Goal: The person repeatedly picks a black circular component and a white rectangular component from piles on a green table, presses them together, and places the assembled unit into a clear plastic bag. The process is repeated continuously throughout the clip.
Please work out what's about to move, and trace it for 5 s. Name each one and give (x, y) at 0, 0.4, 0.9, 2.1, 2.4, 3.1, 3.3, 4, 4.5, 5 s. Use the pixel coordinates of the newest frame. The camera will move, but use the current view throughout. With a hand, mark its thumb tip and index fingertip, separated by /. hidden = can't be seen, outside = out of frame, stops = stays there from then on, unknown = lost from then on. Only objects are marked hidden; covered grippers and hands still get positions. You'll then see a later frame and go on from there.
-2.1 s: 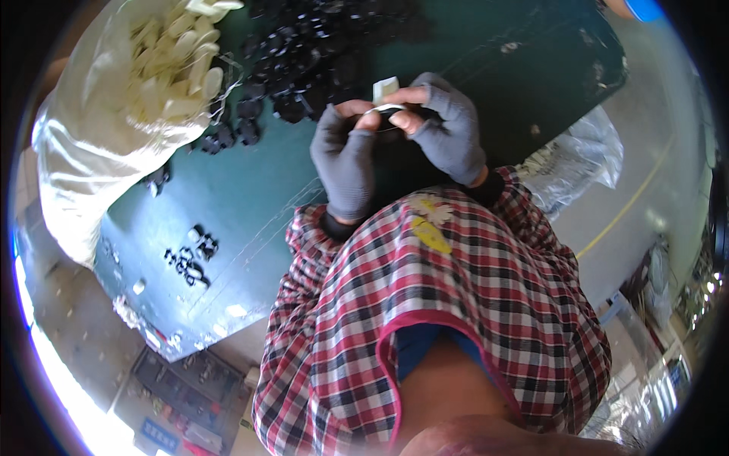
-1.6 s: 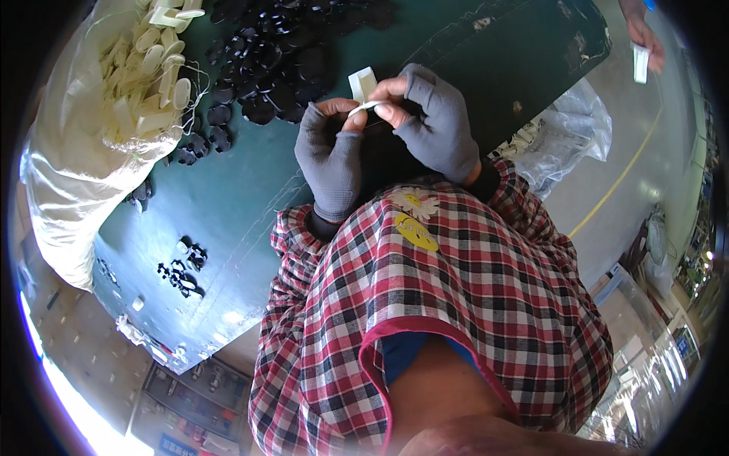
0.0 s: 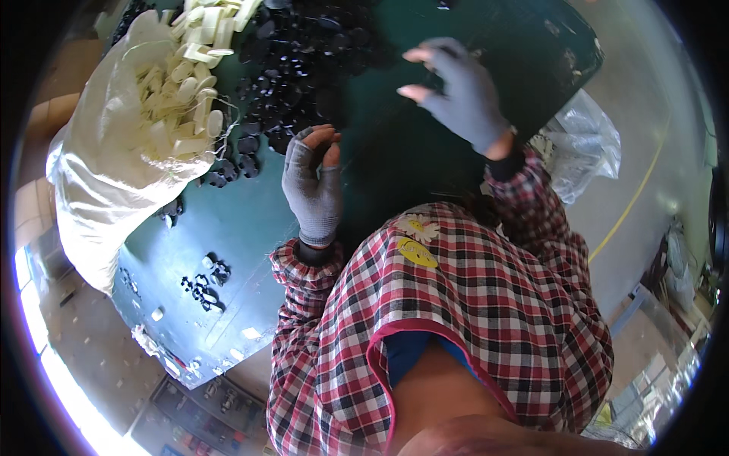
white plastic piece with oval base: hidden (196, 40) (317, 102) (375, 110) (373, 111) (376, 103) (370, 102) (373, 100) (381, 112) (382, 109)
black oval cap: hidden (401, 50) (398, 98) (385, 130) (384, 129) (382, 127) (382, 131) (377, 132) (382, 136) hidden
left hand: (334, 151)/(331, 134) (221, 63)/(215, 48) (308, 117)/(300, 108) (380, 137)/(372, 126) (376, 137)/(369, 128) (364, 136)/(367, 118) (366, 137)/(365, 125) (366, 139)/(363, 123) (369, 139)/(370, 128) (387, 137)/(380, 128)
right hand: (411, 91)/(416, 66) (407, 46)/(400, 41) (413, 91)/(403, 81) (395, 126)/(393, 112) (388, 126)/(387, 115) (392, 130)/(395, 115) (388, 133)/(393, 115) (388, 134)/(393, 120) (386, 136)/(391, 123) (403, 133)/(402, 125)

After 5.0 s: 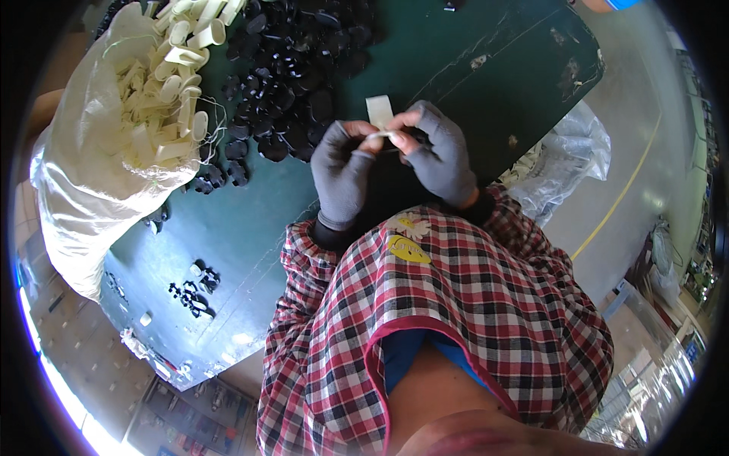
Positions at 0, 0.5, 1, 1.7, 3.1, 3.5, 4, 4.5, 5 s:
white plastic piece with oval base: (211, 34) (211, 34) (205, 41) (391, 113) (401, 108) (377, 112) (382, 120) (381, 117) (524, 163)
black oval cap: hidden hidden (368, 29) (399, 132) (397, 128) (382, 137) (387, 142) hidden hidden
left hand: (384, 145)/(377, 134) (284, 111)/(279, 96) (209, 45)/(200, 44) (391, 140)/(386, 124) (360, 141)/(354, 119) (367, 142)/(364, 129) (376, 146)/(371, 134) (378, 136)/(374, 129) (359, 148)/(354, 131)
right hand: (401, 140)/(400, 132) (401, 72)/(393, 51) (380, 26)/(374, 19) (411, 133)/(413, 119) (399, 139)/(400, 121) (388, 144)/(397, 122) (395, 146)/(397, 131) (394, 130)/(394, 124) (530, 141)/(525, 133)

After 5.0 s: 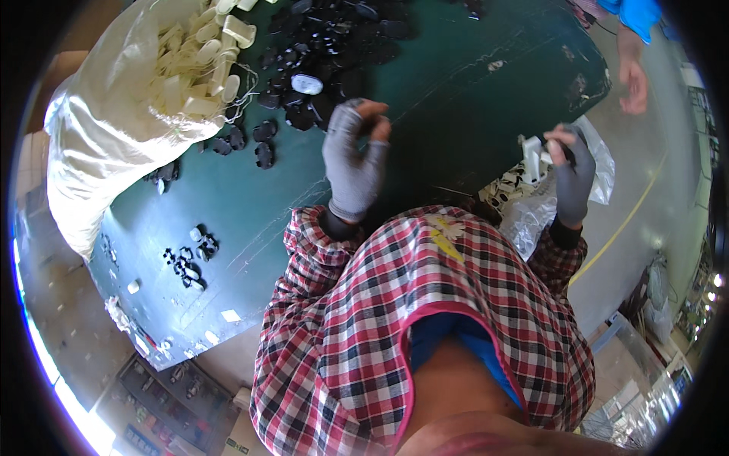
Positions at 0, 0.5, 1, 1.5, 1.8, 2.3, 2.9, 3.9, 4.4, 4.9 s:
white plastic piece with oval base: (238, 31) (240, 30) (376, 94) (399, 96) (397, 96) (396, 98) (420, 92) (398, 102) (494, 140) hidden
black oval cap: hidden (393, 34) (396, 67) (405, 117) (401, 117) (404, 122) (416, 113) hidden hidden hidden
left hand: (383, 125)/(380, 108) (245, 41)/(239, 30) (366, 120)/(367, 97) (393, 130)/(391, 110) (395, 126)/(390, 111) (396, 128)/(392, 115) (386, 124)/(383, 104) (385, 129)/(382, 122) (391, 144)/(384, 124) (279, 117)/(275, 106)
right hand: (538, 140)/(535, 132) (393, 63)/(393, 56) (409, 73)/(406, 61) (421, 123)/(421, 107) (416, 120)/(419, 105) (414, 119)/(414, 108) (417, 120)/(421, 100) (402, 125)/(408, 117) (511, 151)/(509, 140) (394, 47)/(391, 27)

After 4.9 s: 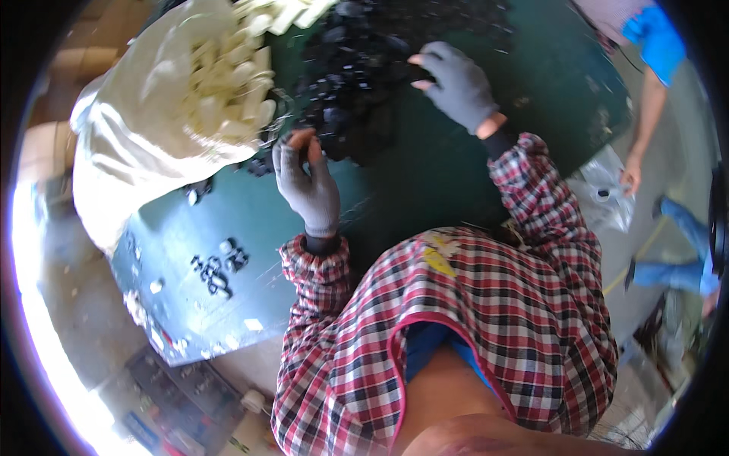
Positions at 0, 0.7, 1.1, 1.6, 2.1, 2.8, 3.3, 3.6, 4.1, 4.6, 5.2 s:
white plastic piece with oval base: hidden (238, 141) (314, 160) (374, 187) (415, 195) (428, 152) (431, 153) (428, 153) (425, 155) (416, 156) (416, 157)
black oval cap: hidden (458, 70) (459, 111) (467, 119) (483, 123) (469, 168) (436, 169) (435, 170) (435, 175) (428, 178) (419, 181)
left hand: (312, 143)/(309, 133) (244, 162)/(230, 154) (305, 169)/(297, 154) (340, 196)/(343, 177) (393, 216)/(400, 201) (421, 171)/(416, 157) (429, 176)/(424, 160) (427, 174)/(422, 162) (427, 180)/(422, 167) (413, 180)/(411, 166) (404, 185)/(408, 171)
right hand: (422, 78)/(419, 58) (449, 73)/(446, 62) (456, 112)/(451, 94) (471, 124)/(462, 104) (496, 129)/(481, 119) (457, 179)/(458, 155) (442, 175)/(450, 160) (442, 176)/(454, 164) (440, 173)/(441, 162) (429, 180)/(425, 158) (425, 186)/(432, 169)

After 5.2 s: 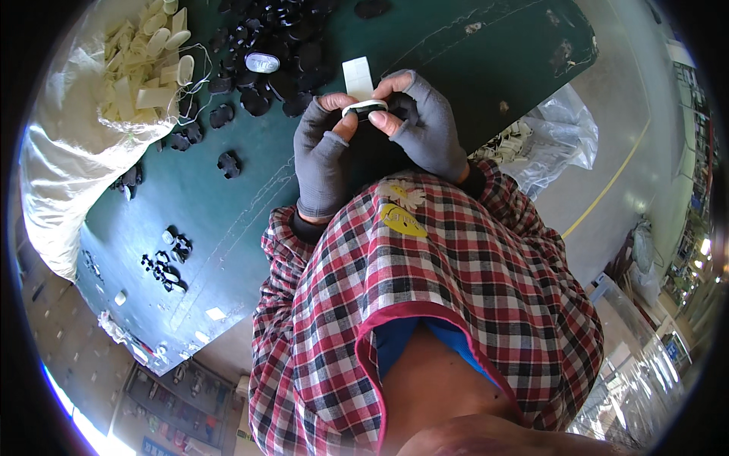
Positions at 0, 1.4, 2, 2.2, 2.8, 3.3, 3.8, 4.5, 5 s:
white plastic piece with oval base: (359, 83) (364, 107) (474, 121) hidden hidden hidden hidden hidden hidden
black oval cap: (366, 112) (369, 132) (482, 142) hidden hidden hidden hidden hidden hidden
large white woven sack: (75, 137) (75, 137) (75, 137) (75, 137) (64, 162) (96, 151) (96, 151) (97, 163) (100, 150)
left hand: (347, 119)/(351, 103) (360, 133)/(358, 125) (370, 143)/(355, 115) (228, 97)/(208, 79) (88, 178)/(85, 167) (146, 217)/(135, 215) (114, 239)/(127, 218) (154, 194)/(154, 182) (160, 162)/(163, 152)
right hand: (373, 116)/(379, 96) (378, 128)/(377, 121) (494, 129)/(491, 119) (535, 112)/(533, 104) (321, 98)/(320, 92) (332, 77)/(332, 75) (368, 97)/(375, 95) (101, 42)/(126, 20) (115, 17)/(134, 1)

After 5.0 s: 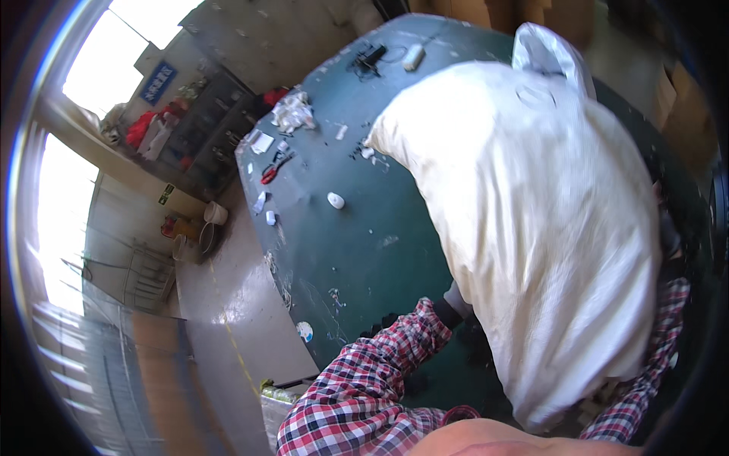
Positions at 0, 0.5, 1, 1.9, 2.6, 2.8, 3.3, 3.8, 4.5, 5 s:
large white woven sack: (535, 217) (590, 317) (601, 284) (565, 243) (614, 340) (614, 340) (605, 186) (610, 304) stops
left hand: (500, 272)/(506, 264) (482, 289)/(489, 280) (484, 291)/(490, 282) (511, 270)/(515, 260) (525, 401)/(527, 371) (541, 423)/(553, 401) (574, 220)/(595, 206) (545, 407)/(561, 398) (551, 396)/(568, 397) (553, 413)/(566, 417)
right hand: (648, 227)/(651, 234) (648, 351)/(646, 348) (663, 285)/(656, 276) unknown

